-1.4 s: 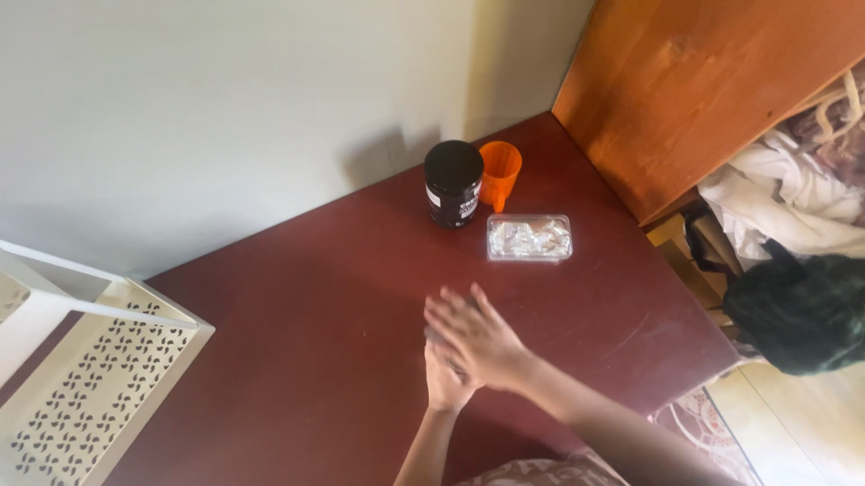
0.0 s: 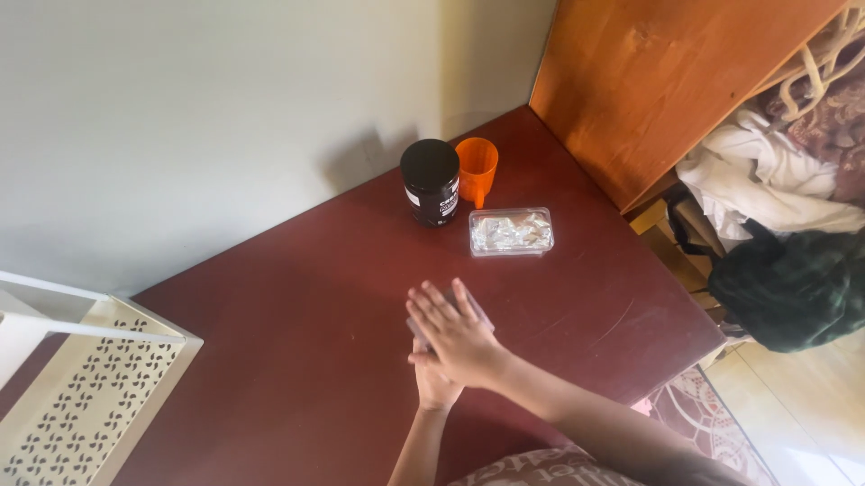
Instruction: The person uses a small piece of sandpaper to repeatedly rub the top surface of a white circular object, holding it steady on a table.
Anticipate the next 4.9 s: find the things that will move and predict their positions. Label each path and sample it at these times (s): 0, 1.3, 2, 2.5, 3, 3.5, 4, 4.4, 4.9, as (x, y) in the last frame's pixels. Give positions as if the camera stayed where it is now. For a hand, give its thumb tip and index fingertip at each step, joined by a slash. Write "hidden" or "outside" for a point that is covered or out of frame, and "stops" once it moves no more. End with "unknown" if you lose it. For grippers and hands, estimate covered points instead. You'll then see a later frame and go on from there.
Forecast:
small grey-purple sandpaper piece: (450, 319) (448, 345) (454, 345) (449, 342) (454, 317) (458, 317) (457, 317) (449, 348) (446, 343)
left hand: (478, 359)/(433, 315) (482, 345)/(444, 313) (425, 346)/(447, 321) (481, 363)/(447, 326) (487, 361)/(443, 322) (431, 342)/(440, 316) (484, 354)/(450, 318) (471, 355)/(449, 326) (450, 347)/(446, 326)
right hand: (412, 360)/(414, 301) (411, 402)/(410, 333) (414, 407)/(410, 338) (416, 409)/(415, 330) (413, 381)/(416, 309) (415, 377)/(419, 297) (419, 380)/(431, 299) (429, 428)/(423, 343) (422, 410)/(414, 333)

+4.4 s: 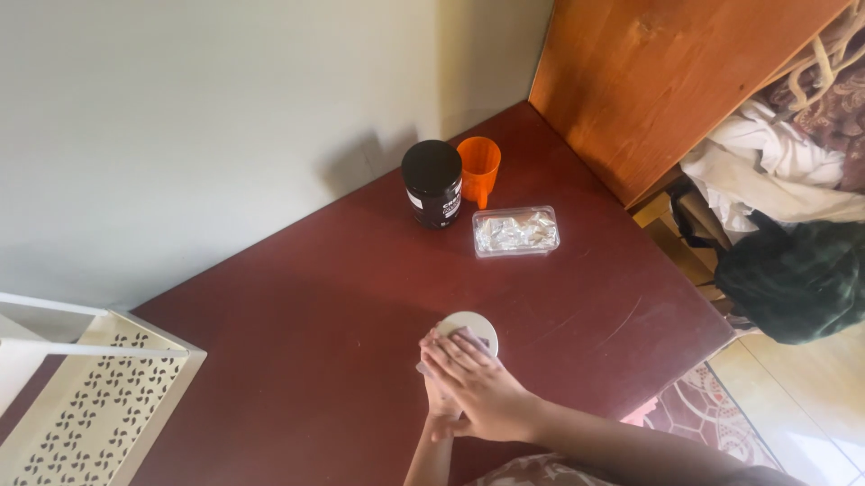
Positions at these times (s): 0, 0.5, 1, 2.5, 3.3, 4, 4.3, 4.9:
small grey-purple sandpaper piece: (453, 355) (450, 350) (446, 327) (464, 363) (458, 327) (451, 329) (462, 353) (470, 347)
left hand: (474, 360)/(452, 331) (452, 353)/(448, 331) (463, 348)/(449, 323) (480, 362)/(437, 335) (485, 362)/(437, 334) (472, 365)/(432, 331) (480, 359)/(441, 332) (491, 367)/(440, 335)
right hand: (434, 437)/(426, 350) (427, 418)/(416, 340) (415, 400)/(420, 316) (450, 454)/(435, 361) (443, 392)/(437, 312) (425, 394)/(430, 311) (442, 425)/(434, 338) (453, 407)/(445, 329)

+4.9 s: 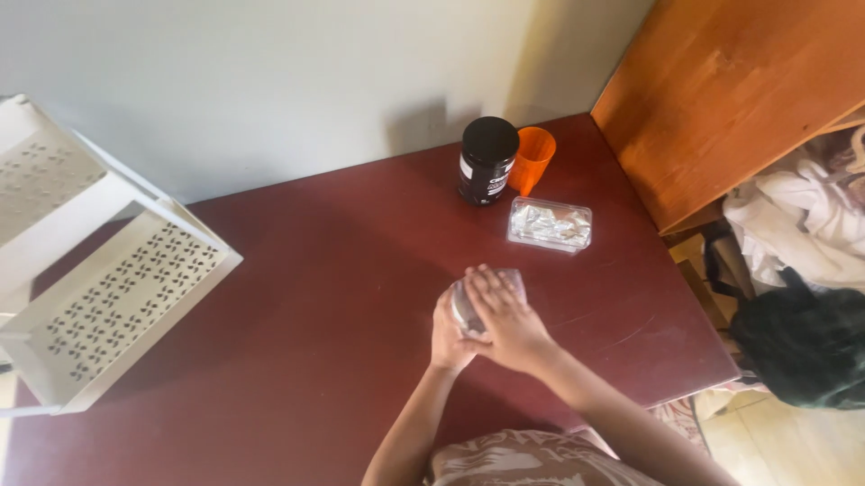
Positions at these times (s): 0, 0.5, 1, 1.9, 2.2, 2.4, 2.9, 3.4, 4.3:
small grey-purple sandpaper piece: (488, 297) (503, 304) (488, 323) (476, 281) (502, 307) (491, 284) (495, 318) (485, 331) (488, 314)
left hand: (500, 326)/(461, 285) (505, 329)/(459, 284) (498, 332)/(464, 297) (489, 324)/(445, 281) (494, 328)/(448, 280) (491, 324)/(452, 280) (495, 348)/(450, 302) (484, 337)/(452, 305) (492, 343)/(451, 306)
right hand: (457, 346)/(469, 275) (467, 350)/(481, 279) (462, 387)/(466, 307) (446, 336)/(456, 261) (472, 373)/(465, 297) (459, 335)/(467, 264) (469, 379)/(463, 302) (461, 394)/(457, 319) (456, 378)/(460, 297)

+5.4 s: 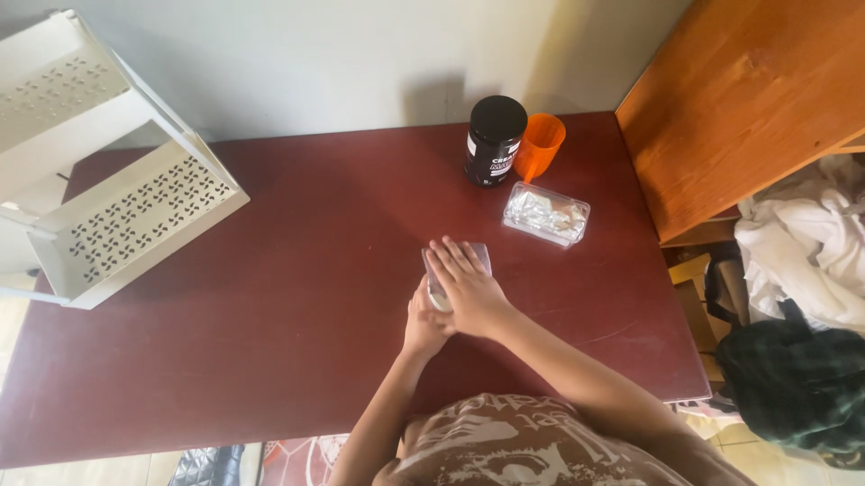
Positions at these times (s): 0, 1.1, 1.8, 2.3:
small grey-purple sandpaper piece: (458, 269) (453, 274) (466, 293) (458, 297)
left hand: (467, 324)/(425, 275) (458, 316)/(433, 277) (488, 284)/(477, 240) (505, 316)/(474, 256)

